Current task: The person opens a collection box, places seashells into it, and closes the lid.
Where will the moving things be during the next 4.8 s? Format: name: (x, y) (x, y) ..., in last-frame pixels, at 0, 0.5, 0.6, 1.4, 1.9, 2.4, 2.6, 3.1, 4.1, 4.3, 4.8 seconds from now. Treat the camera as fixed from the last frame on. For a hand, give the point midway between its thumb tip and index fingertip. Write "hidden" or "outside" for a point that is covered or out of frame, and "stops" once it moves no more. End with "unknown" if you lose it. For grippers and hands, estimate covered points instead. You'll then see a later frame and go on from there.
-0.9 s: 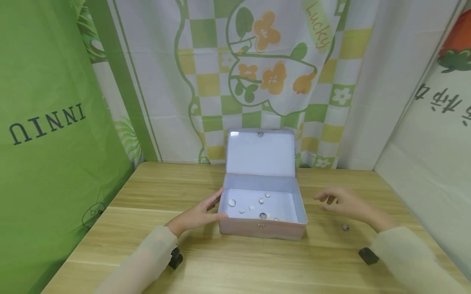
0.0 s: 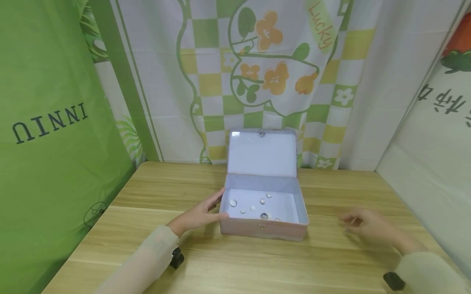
small grey seashell: (348, 229) (348, 229) (348, 229) (347, 229) (345, 216) (337, 207) (328, 202) (301, 196) (278, 196) (277, 196) (283, 201)
right hand: (342, 223) (346, 229) (346, 228) (344, 227) (343, 215) (335, 206) (327, 202) (302, 197) (280, 198) stops

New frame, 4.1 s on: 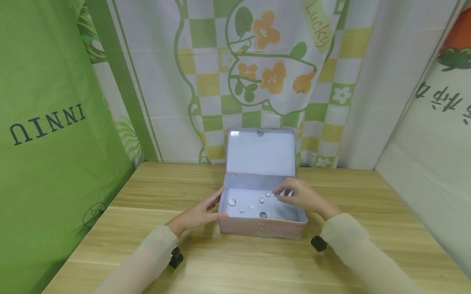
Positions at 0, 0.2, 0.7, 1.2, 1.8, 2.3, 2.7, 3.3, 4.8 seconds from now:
small grey seashell: (277, 195) (276, 195) (281, 199) (287, 204) stops
right hand: (278, 196) (277, 196) (279, 195) (284, 192) (289, 191) (294, 184) (299, 174) (300, 167) (298, 167)

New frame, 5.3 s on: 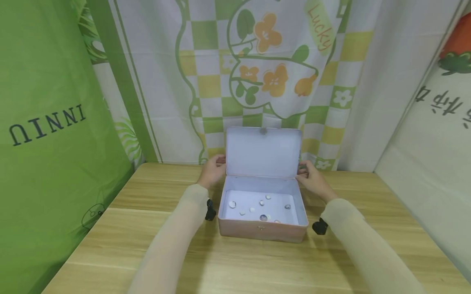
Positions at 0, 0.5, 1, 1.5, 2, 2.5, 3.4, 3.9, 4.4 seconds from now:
hinged lid of pink tin box: (263, 152) (264, 153) (265, 156) (265, 159) (265, 162) (266, 165) (265, 182) (264, 192) (264, 198)
left hand: (230, 159) (230, 148) (231, 141) (231, 144) (230, 151) (231, 157) (237, 184) (239, 202) (237, 214)
right hand: (299, 170) (300, 170) (300, 172) (300, 172) (301, 185) (281, 178) (267, 199) (267, 222) (265, 233)

